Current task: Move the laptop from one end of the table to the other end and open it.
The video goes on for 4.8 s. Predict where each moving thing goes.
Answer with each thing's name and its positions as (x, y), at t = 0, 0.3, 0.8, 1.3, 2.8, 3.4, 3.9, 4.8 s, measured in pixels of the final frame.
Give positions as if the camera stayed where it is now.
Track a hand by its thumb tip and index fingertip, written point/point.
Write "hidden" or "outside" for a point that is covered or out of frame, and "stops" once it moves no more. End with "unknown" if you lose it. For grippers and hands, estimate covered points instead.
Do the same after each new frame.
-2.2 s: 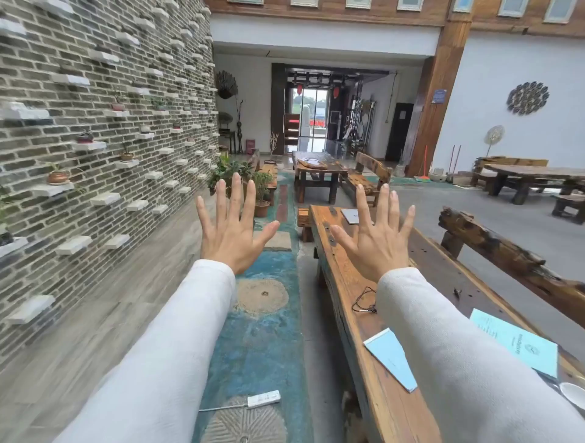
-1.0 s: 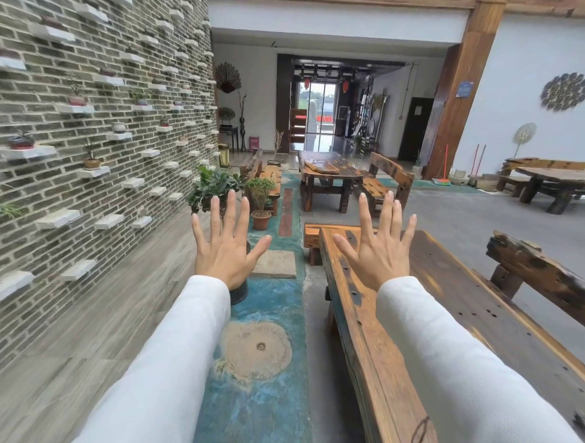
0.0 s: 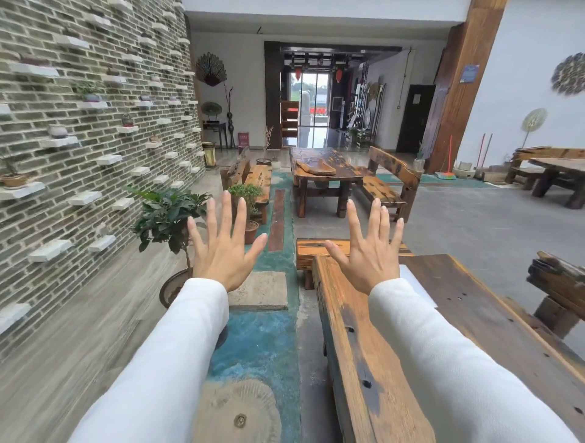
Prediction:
silver HP laptop: (409, 286) (409, 286) (409, 286) (409, 286) (409, 286) (409, 286) (399, 285) (399, 278)
left hand: (262, 233)/(240, 199) (278, 221)/(258, 193) (282, 192)/(272, 171) (312, 196)/(308, 178) (373, 237)/(376, 232) (387, 260)/(392, 260) (393, 264)/(392, 263) (388, 261)/(388, 259)
right hand: (330, 238)/(354, 202) (329, 228)/(347, 197) (324, 199)/(340, 178) (341, 205)/(356, 187) (400, 254)/(421, 255) (408, 285)/(429, 297) (412, 295)/(425, 313) (422, 290)/(423, 296)

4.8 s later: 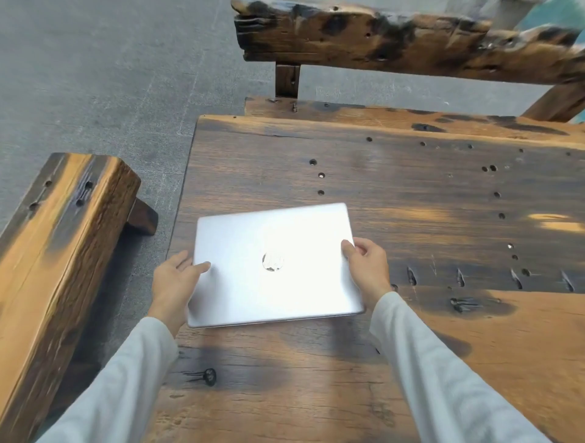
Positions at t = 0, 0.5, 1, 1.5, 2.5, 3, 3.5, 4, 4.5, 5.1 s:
silver HP laptop: (273, 263) (317, 239) (469, 382) outside outside outside outside outside outside outside
left hand: (210, 265)/(188, 254) (232, 228)/(225, 205) (344, 357)/(335, 334) outside outside outside outside outside outside (582, 281)/(570, 283)
right hand: (344, 242)/(344, 243) (420, 231)/(416, 234) outside outside outside outside outside outside outside outside

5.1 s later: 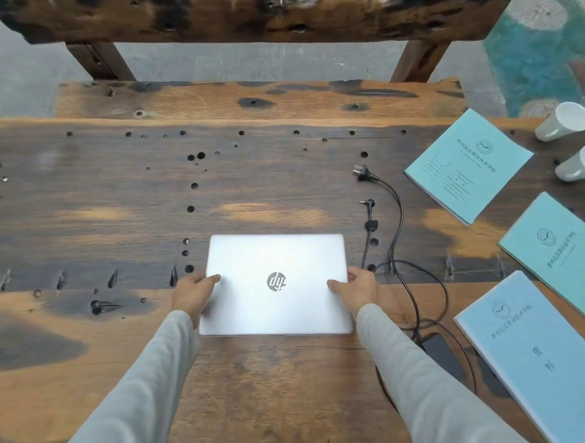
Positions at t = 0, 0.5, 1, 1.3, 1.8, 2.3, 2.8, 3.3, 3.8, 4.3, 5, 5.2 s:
silver HP laptop: (276, 282) (280, 284) (281, 284) (281, 283) (281, 283) (282, 283) (281, 284) (282, 283) (282, 283) (282, 280) (277, 270) (277, 262)
left hand: (218, 274)/(216, 277) (220, 277)/(220, 278) (217, 297)/(217, 296) (218, 309)/(215, 306) (220, 313)/(216, 307) (220, 288)/(214, 296) (213, 288)/(221, 297) (234, 351)/(208, 323) (257, 352)/(247, 322) (257, 349)/(244, 316) stops
right hand: (329, 284)/(333, 277) (332, 279)/(338, 278) (330, 296)/(341, 293) (330, 304)/(338, 307) (334, 309)/(339, 307) (341, 287)/(339, 292) (350, 285)/(340, 290) (318, 323)/(330, 324) (293, 329)/(293, 331) (297, 321)/(296, 322) (303, 225)/(299, 227) (304, 198)/(303, 199)

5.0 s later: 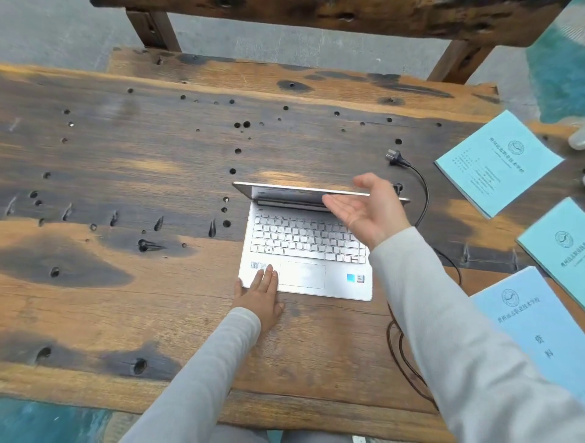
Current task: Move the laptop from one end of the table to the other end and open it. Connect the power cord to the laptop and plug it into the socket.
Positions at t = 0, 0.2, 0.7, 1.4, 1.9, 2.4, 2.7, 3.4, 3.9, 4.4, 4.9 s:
silver HP laptop: (309, 233) (309, 226) (310, 214) stops
black power cord with adapter: (407, 343) (407, 343) (407, 343) (407, 343) (407, 343) (407, 343) (407, 343) (407, 343) (493, 237) (487, 236) (507, 250)
left hand: (281, 301)/(274, 271) (282, 301)/(274, 271) (281, 301)/(274, 271) (279, 300)/(273, 270) (277, 297)/(273, 268) (301, 263)/(295, 228) (318, 263)/(312, 224) (398, 244)/(389, 216) (409, 212)/(392, 195) (398, 216)/(400, 197) (394, 230)/(404, 214)
right hand: (348, 184)/(344, 186) (352, 160)/(348, 164) (357, 113)/(354, 139) (355, 98)/(358, 114) (333, 145)/(332, 157) (329, 232)/(358, 209) (352, 247)/(384, 222) (401, 236)/(421, 224) (410, 205)/(409, 200) (408, 191)/(402, 198) (419, 203)/(410, 214)

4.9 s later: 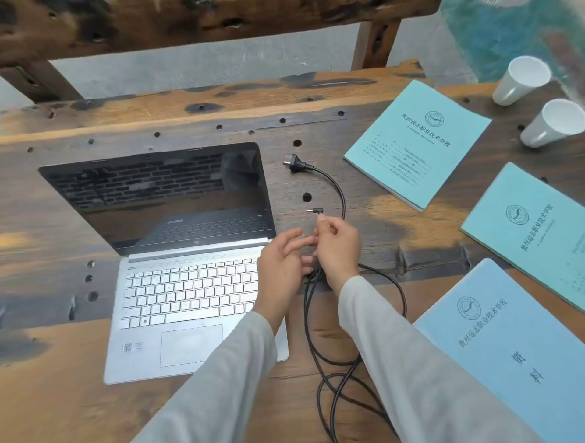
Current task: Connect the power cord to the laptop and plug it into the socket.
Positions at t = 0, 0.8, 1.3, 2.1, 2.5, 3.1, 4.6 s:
black power cord with adapter: (334, 315) (346, 333) (359, 322) stops
left hand: (292, 259)/(302, 234) (253, 285)/(274, 265) (260, 268)/(273, 230) (258, 272)/(267, 243) stops
right hand: (319, 215)/(311, 231) (307, 258)/(304, 248) (292, 249)/(287, 252) (292, 251)/(291, 247) (291, 249)/(290, 245) (292, 248)/(290, 243) (287, 253)/(284, 249)

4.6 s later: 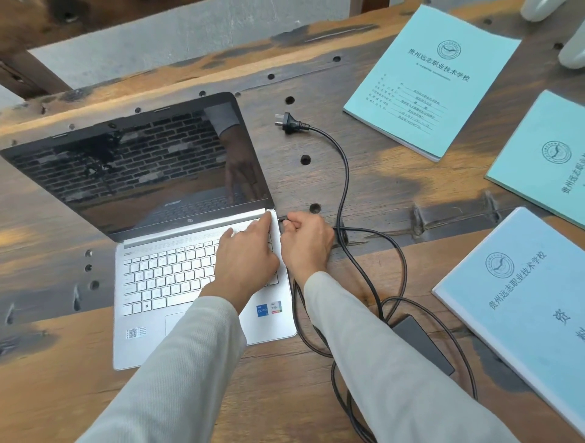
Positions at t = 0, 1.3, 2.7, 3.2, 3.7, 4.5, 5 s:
black power cord with adapter: (373, 292) (385, 320) hidden outside outside outside outside
left hand: (259, 247)/(266, 217) (322, 204)/(325, 206) unknown
right hand: (288, 222)/(285, 219) (319, 191)/(309, 186) unknown

